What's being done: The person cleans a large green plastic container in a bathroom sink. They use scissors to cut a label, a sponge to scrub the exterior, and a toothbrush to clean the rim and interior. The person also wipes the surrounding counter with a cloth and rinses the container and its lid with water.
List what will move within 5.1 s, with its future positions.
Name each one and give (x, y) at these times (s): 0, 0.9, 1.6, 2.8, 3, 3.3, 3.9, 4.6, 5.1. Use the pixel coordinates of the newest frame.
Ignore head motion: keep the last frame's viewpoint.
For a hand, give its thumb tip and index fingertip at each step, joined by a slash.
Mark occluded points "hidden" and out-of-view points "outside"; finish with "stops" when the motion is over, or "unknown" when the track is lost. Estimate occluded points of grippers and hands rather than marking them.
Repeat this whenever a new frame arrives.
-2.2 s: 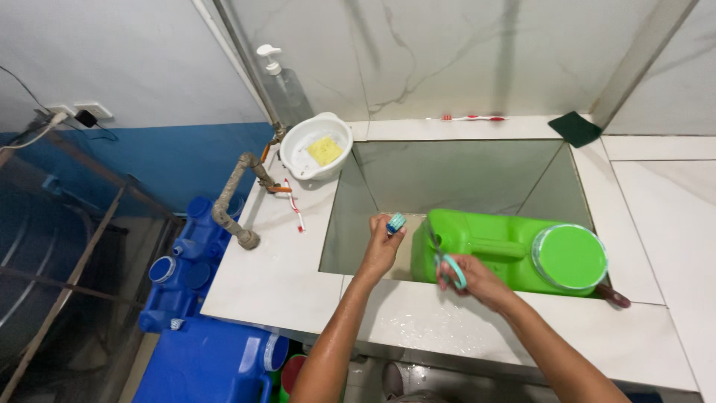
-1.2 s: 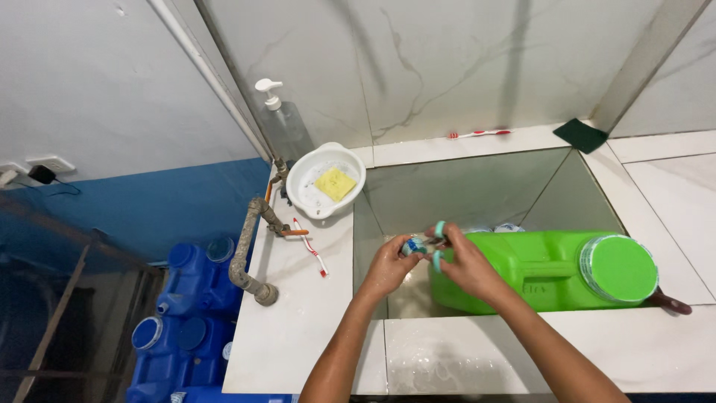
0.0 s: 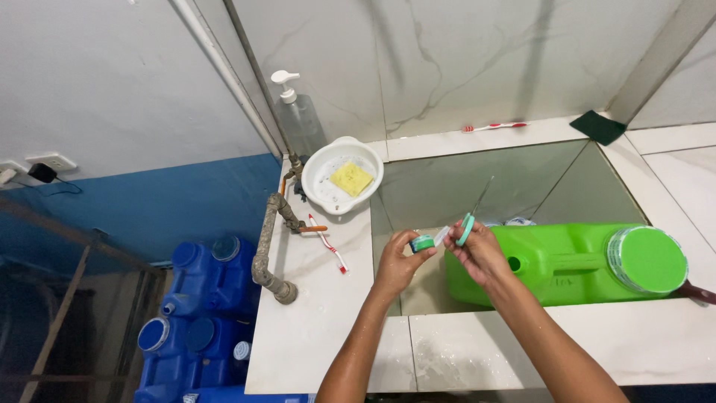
large green plastic container: (559, 265) (559, 265) (561, 272) (493, 277) (483, 277) (487, 273) (478, 276) stops
teal-handled scissors: (470, 219) (481, 202) (679, 233) (524, 266) (480, 251) (437, 207) (455, 235) (493, 230) (511, 216)
small green cap: (422, 243) (409, 253) (354, 289) stops
large green lid: (651, 260) (651, 260) (650, 264) (488, 279) (481, 283) (480, 272) (475, 283) (441, 234) (477, 230)
large printed plastic seal band: (615, 257) (615, 257) (615, 261) (483, 252) (459, 262) (508, 286) (497, 292) (422, 216) (466, 225)
left hand: (433, 251)/(422, 246) (401, 241)/(405, 243) (414, 258)/(406, 246) (471, 255)/(467, 249) (459, 276)/(450, 263) (484, 306)/(452, 299) (466, 272)/(446, 276) (443, 228)/(434, 220) (477, 225)/(466, 211)
right hand: (452, 233)/(457, 230) (467, 211)/(469, 209) (663, 237)/(677, 231) (495, 267)/(500, 246) (465, 256)/(470, 243) (429, 211)/(423, 216) (451, 244)/(455, 240) (492, 229)/(482, 253) (504, 222)/(498, 243)

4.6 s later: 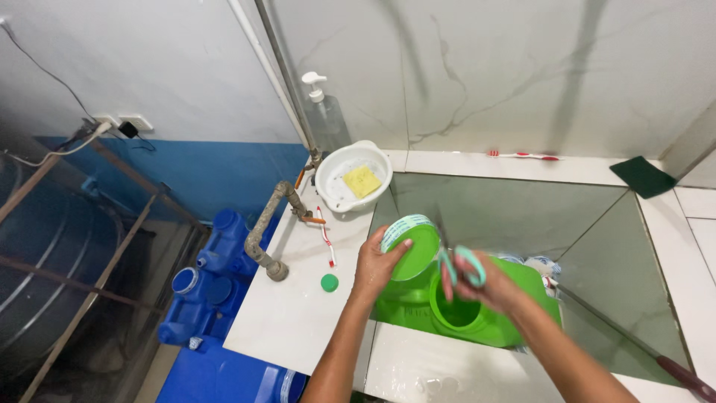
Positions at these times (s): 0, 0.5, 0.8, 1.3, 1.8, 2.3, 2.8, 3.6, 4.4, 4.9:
teal-handled scissors: (451, 255) (475, 245) (453, 247) (468, 213) (556, 171) (348, 246) (350, 263) (350, 263) hidden hidden
large green lid: (411, 249) (445, 252) (438, 266) (434, 250) (337, 233) (300, 287) (321, 286) (321, 286) hidden hidden
large printed plastic seal band: (403, 227) (444, 245) (431, 238) (431, 246) (508, 223) hidden hidden hidden hidden hidden
dark gray cloth: hidden hidden hidden hidden hidden hidden (329, 158) (381, 25) hidden outside
left hand: (410, 243)/(406, 233) (444, 247)/(439, 231) (441, 252)/(442, 237) (437, 260)/(434, 244) (339, 260)/(325, 251) (329, 242)/(323, 237) (326, 171)/(325, 173) (371, 3)/outside outside outside
right hand: (457, 254)/(445, 275) (473, 250)/(465, 269) (464, 255)/(462, 235) (457, 226)/(458, 219) (545, 184)/(551, 184) (360, 255)/(360, 250) (379, 198)/(376, 190) (405, 181)/(411, 166) unknown

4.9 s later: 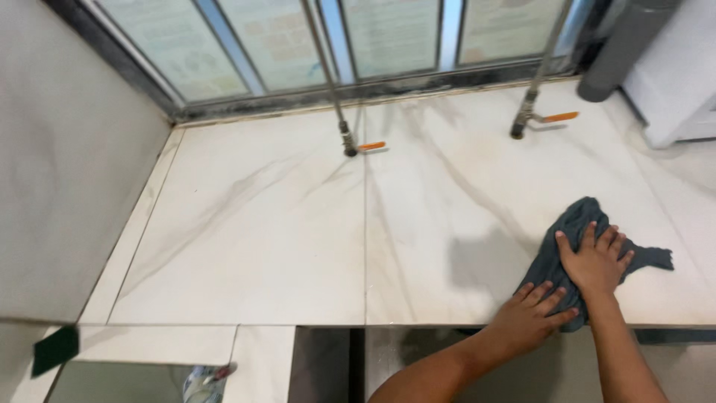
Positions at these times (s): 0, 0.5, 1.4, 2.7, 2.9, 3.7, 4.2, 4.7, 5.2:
dark gray cloth: (571, 260) (255, 256) (440, 125) (291, 135) (229, 179) (163, 276) (299, 131) (189, 117) (167, 170)
left hand: (553, 327)/(574, 307) (275, 312)/(275, 295) (431, 176)/(436, 159) (301, 168)/(299, 156) (282, 209)/(270, 189) (227, 322)/(212, 298) (310, 166)/(310, 157) (217, 140)/(209, 128) (219, 186)/(208, 173)
right hand: (555, 233)/(589, 218) (249, 246)/(245, 231) (436, 101)/(459, 90) (279, 125)/(286, 111) (219, 174)/(205, 162) (159, 240)/(140, 239) (279, 96)/(287, 86) (173, 107)/(171, 95) (150, 167)/(133, 161)

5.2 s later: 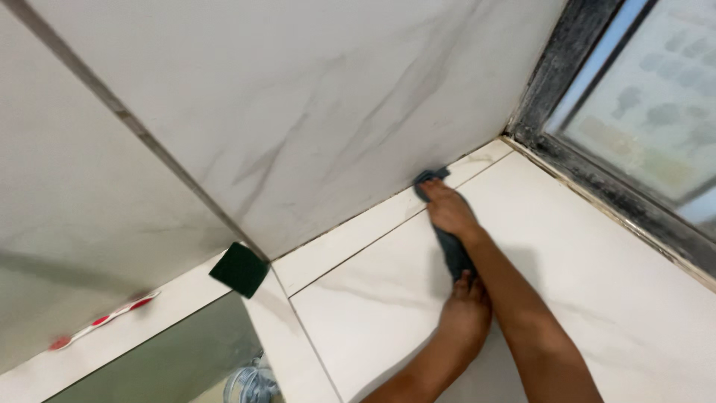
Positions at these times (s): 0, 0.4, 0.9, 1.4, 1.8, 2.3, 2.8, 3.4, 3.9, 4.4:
dark gray cloth: (447, 229) (343, 311) (257, 375) (493, 309) (429, 225) (556, 208) (321, 278) outside outside outside
left hand: (483, 311)/(487, 284) outside/(391, 376) outside outside/(392, 383) outside/(290, 394) (313, 378)/(300, 374) (310, 378)/(276, 360) outside outside outside
right hand: (432, 204)/(425, 185) (321, 296)/(306, 274) (273, 310)/(258, 307) (482, 329)/(500, 298) (405, 229)/(412, 223) (543, 217)/(552, 202) (323, 315)/(317, 293) outside outside outside

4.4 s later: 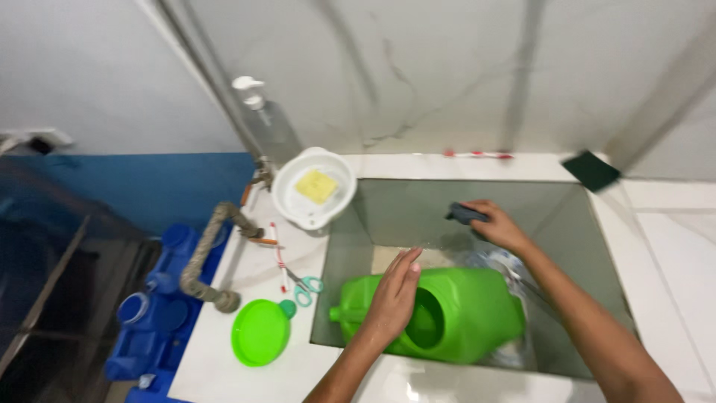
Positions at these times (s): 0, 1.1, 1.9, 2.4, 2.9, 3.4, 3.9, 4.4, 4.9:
large green plastic container: (434, 313) (434, 313) (434, 313) (435, 294) (435, 264) (414, 280) (417, 282) (422, 278) (412, 288)
dark gray cloth: (467, 214) (373, 162) stops
yellow sponge: (317, 186) (317, 186) (317, 186) (317, 186) (317, 186) (310, 196) (393, 212) (380, 252) (445, 268)
left hand: (415, 269)/(418, 252) (262, 187)/(248, 187) (420, 185)/(422, 183) (403, 301)/(399, 282) (412, 237)/(399, 240) (390, 261)/(383, 263) (376, 251)/(372, 262) (372, 250)/(367, 263) (362, 257)/(356, 270)
right hand: (474, 224)/(463, 204) (399, 186)/(400, 190) (413, 170)/(411, 176) (417, 168)/(413, 176) (412, 169)/(415, 175) (305, 210)/(299, 192) (388, 236)/(382, 214) (390, 277)/(383, 271) (437, 282)/(438, 267)

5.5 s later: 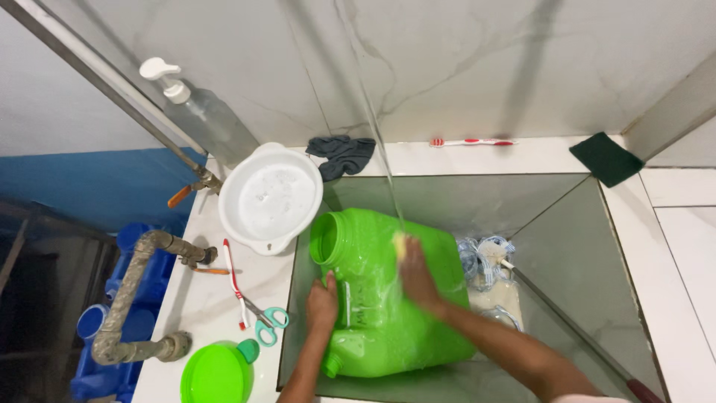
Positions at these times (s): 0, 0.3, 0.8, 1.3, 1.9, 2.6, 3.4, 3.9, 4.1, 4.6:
large green plastic container: (389, 297) (392, 295) (393, 289) (456, 318) (454, 300) (420, 314) (393, 293) (394, 296) (387, 294) (412, 290)
yellow sponge: (402, 245) (409, 309) (403, 291) (486, 260) (485, 229) (467, 246) (377, 276) (361, 283) (405, 229) (423, 266)
left hand: (330, 273)/(323, 286) (330, 274)/(324, 286) (331, 273)/(329, 281) (450, 314)/(433, 309) (460, 271)/(452, 248) (412, 297)/(401, 269) (322, 257)/(323, 259) (326, 263)/(326, 265) (323, 263)/(322, 266) (376, 248)/(363, 231)
right hand: (409, 272)/(412, 254) (412, 321)/(417, 301) (396, 302)/(407, 280) (490, 256)/(479, 257) (483, 236)/(486, 220) (479, 229)/(474, 236) (379, 290)/(380, 267) (375, 295)/(373, 276) (407, 244)/(407, 234) (441, 281)/(422, 248)

